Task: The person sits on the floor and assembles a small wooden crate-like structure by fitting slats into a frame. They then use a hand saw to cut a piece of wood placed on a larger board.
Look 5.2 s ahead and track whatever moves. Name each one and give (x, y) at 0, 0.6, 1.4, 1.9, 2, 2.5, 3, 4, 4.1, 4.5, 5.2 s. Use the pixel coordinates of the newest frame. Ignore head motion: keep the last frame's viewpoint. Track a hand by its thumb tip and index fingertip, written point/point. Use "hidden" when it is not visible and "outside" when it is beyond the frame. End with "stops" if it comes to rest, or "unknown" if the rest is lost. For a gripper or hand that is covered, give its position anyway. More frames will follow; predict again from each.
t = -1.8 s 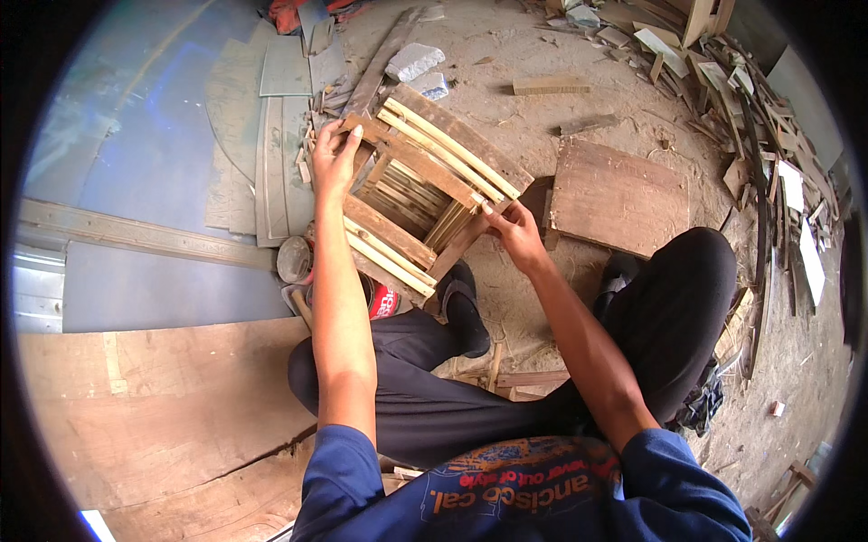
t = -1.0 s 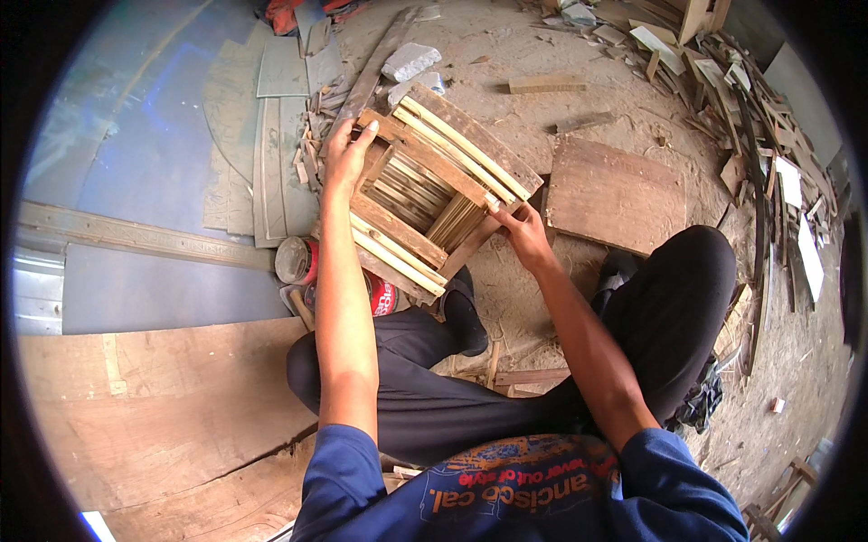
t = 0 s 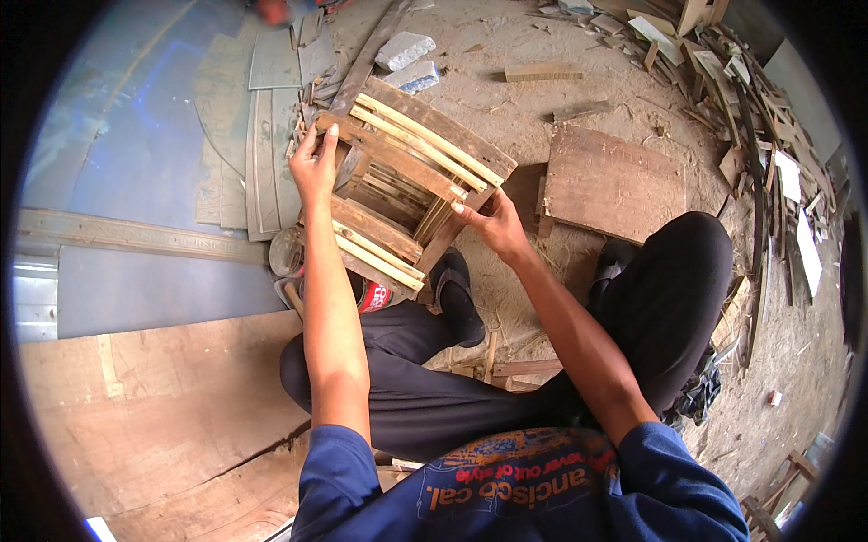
left hand: (335, 128)/(321, 117) (356, 127)/(335, 109) (366, 126)/(333, 109) (361, 126)/(338, 108) (369, 125)/(341, 106) (362, 130)/(355, 120) (340, 137)/(315, 119) (334, 129)/(323, 118) (336, 132)/(322, 118) (324, 126)/(316, 117) (340, 124)/(332, 114)
right hand: (456, 207)/(467, 182) (460, 206)/(473, 181) (464, 205)/(476, 182) (466, 197)/(474, 182) (471, 193)/(480, 181) (469, 197)/(480, 182) (445, 208)/(461, 180) (446, 212)/(465, 179) (445, 212)/(463, 180) (450, 206)/(466, 180) (465, 199)/(472, 179)

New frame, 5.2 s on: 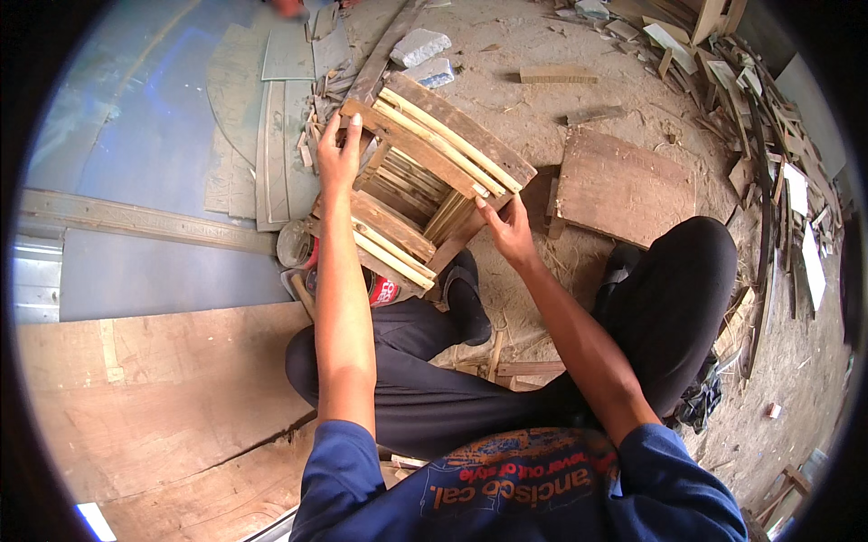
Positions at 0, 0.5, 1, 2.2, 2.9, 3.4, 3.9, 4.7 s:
small slatted wooden crate: (418, 184) (414, 187) (414, 185) (415, 186) (423, 184) (423, 185) (428, 182) (436, 182)
flat brown wooden slat: (414, 146) (407, 153) (407, 151) (408, 149) (419, 145) (416, 146) (424, 143) (440, 137)
left hand: (358, 118)/(350, 108) (341, 122)/(340, 121) (346, 121)/(337, 118) (346, 120)/(338, 117) (358, 114)/(366, 131) (355, 116)/(360, 139) (369, 112)/(354, 99) (407, 117)/(377, 93)
right hand: (481, 198)/(488, 178) (468, 205)/(482, 179) (465, 206)/(481, 178) (469, 200)/(483, 177) (483, 193)/(493, 175) (482, 194)/(493, 174) (487, 194)/(499, 175) (488, 193)/(512, 172)

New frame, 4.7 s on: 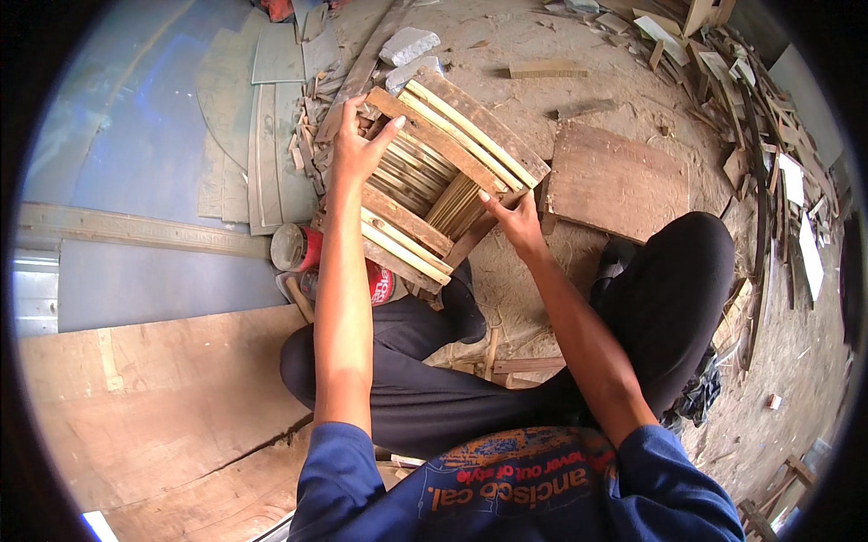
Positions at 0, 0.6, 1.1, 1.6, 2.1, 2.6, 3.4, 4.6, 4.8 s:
left hand: (401, 119)/(371, 96) (391, 123)/(372, 98) (400, 125)/(373, 104) (398, 124)/(377, 90) (396, 125)/(385, 86) (393, 124)/(380, 84) (387, 106)/(383, 76) (376, 116)/(374, 95) (378, 113)/(371, 91)
right hand: (483, 193)/(506, 172) (489, 193)/(508, 176) (489, 195)/(507, 174) (487, 195)/(508, 174) (485, 198)/(506, 174) (478, 200)/(502, 174) (497, 181)/(503, 167) (490, 185)/(498, 169) (491, 185)/(499, 169)

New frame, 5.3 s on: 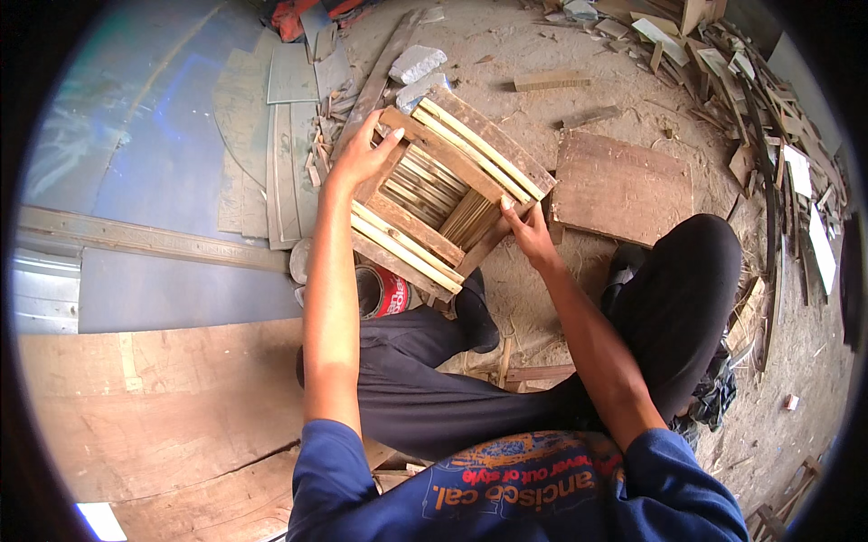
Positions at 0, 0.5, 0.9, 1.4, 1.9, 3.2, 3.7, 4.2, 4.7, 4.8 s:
flat brown wooden slat: (446, 154) (444, 169) (434, 170) (432, 167) (438, 166) (447, 178) (455, 176) (479, 180) (470, 175) (480, 180)
left hand: (400, 131)/(383, 111) (387, 149)/(384, 123) (376, 158)/(373, 132) (369, 148)/(372, 134) (372, 145)/(377, 132) (376, 160)/(383, 136) (395, 154)/(391, 118) (420, 150)/(420, 134) (437, 158)/(421, 124) (430, 150)/(417, 125)
right hand: (505, 202)/(514, 188) (496, 209)/(517, 187) (487, 216)/(512, 185) (487, 212)/(510, 187) (492, 209)/(516, 186) (498, 206)/(516, 188) (508, 205)/(515, 199) (520, 205)/(528, 200) (516, 214)/(526, 185) (523, 212)/(528, 186)

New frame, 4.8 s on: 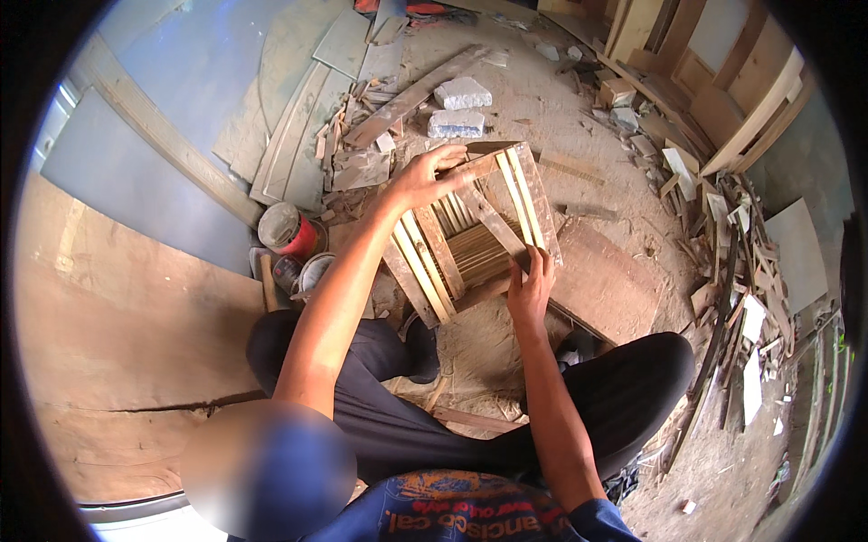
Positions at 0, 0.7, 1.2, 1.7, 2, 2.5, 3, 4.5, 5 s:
flat brown wooden slat: (494, 222) (528, 192) (490, 214) (492, 229) (488, 228) (533, 192) (510, 200) (483, 208) (484, 208)
left hand: (469, 176)/(462, 148) (461, 156)/(464, 162) (456, 161)/(453, 144) (463, 174)/(457, 157) (459, 175)/(450, 157) (460, 177)/(447, 166) (469, 185)/(466, 168) (457, 145)/(453, 147) (460, 145)/(456, 146)
right hand: (515, 265)/(530, 245) (517, 245)/(505, 231) (520, 258)/(488, 253) (515, 268)/(495, 266) (517, 264)/(498, 264) (600, 224)/(581, 216) (497, 172)/(505, 162) (520, 279)/(509, 274) (518, 273)/(509, 266)

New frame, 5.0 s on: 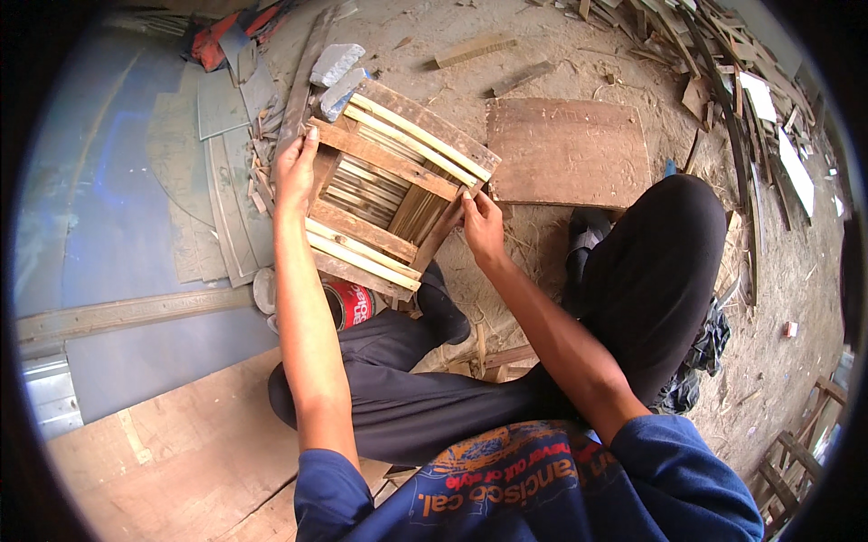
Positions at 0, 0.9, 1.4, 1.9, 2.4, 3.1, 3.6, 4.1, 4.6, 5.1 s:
small slatted wooden crate: (391, 187) (384, 195) (385, 193) (386, 193) (386, 194) (390, 195) (387, 196) (378, 202) stops
left hand: (314, 130)/(320, 129) (315, 134)/(313, 128) (326, 130)/(313, 123) (327, 129)/(313, 122) (324, 132)/(311, 125) (320, 139)/(312, 128) (323, 139)/(315, 130) (330, 133)/(318, 121) stops
right hand: (466, 191)/(457, 187) (443, 201)/(453, 176) (445, 199)/(456, 175) (446, 199)/(457, 175) (464, 204)/(484, 199) (447, 183)/(449, 187) (422, 180)/(440, 160) (358, 166)/(367, 131) (353, 159)/(368, 128) (353, 158)/(370, 127)

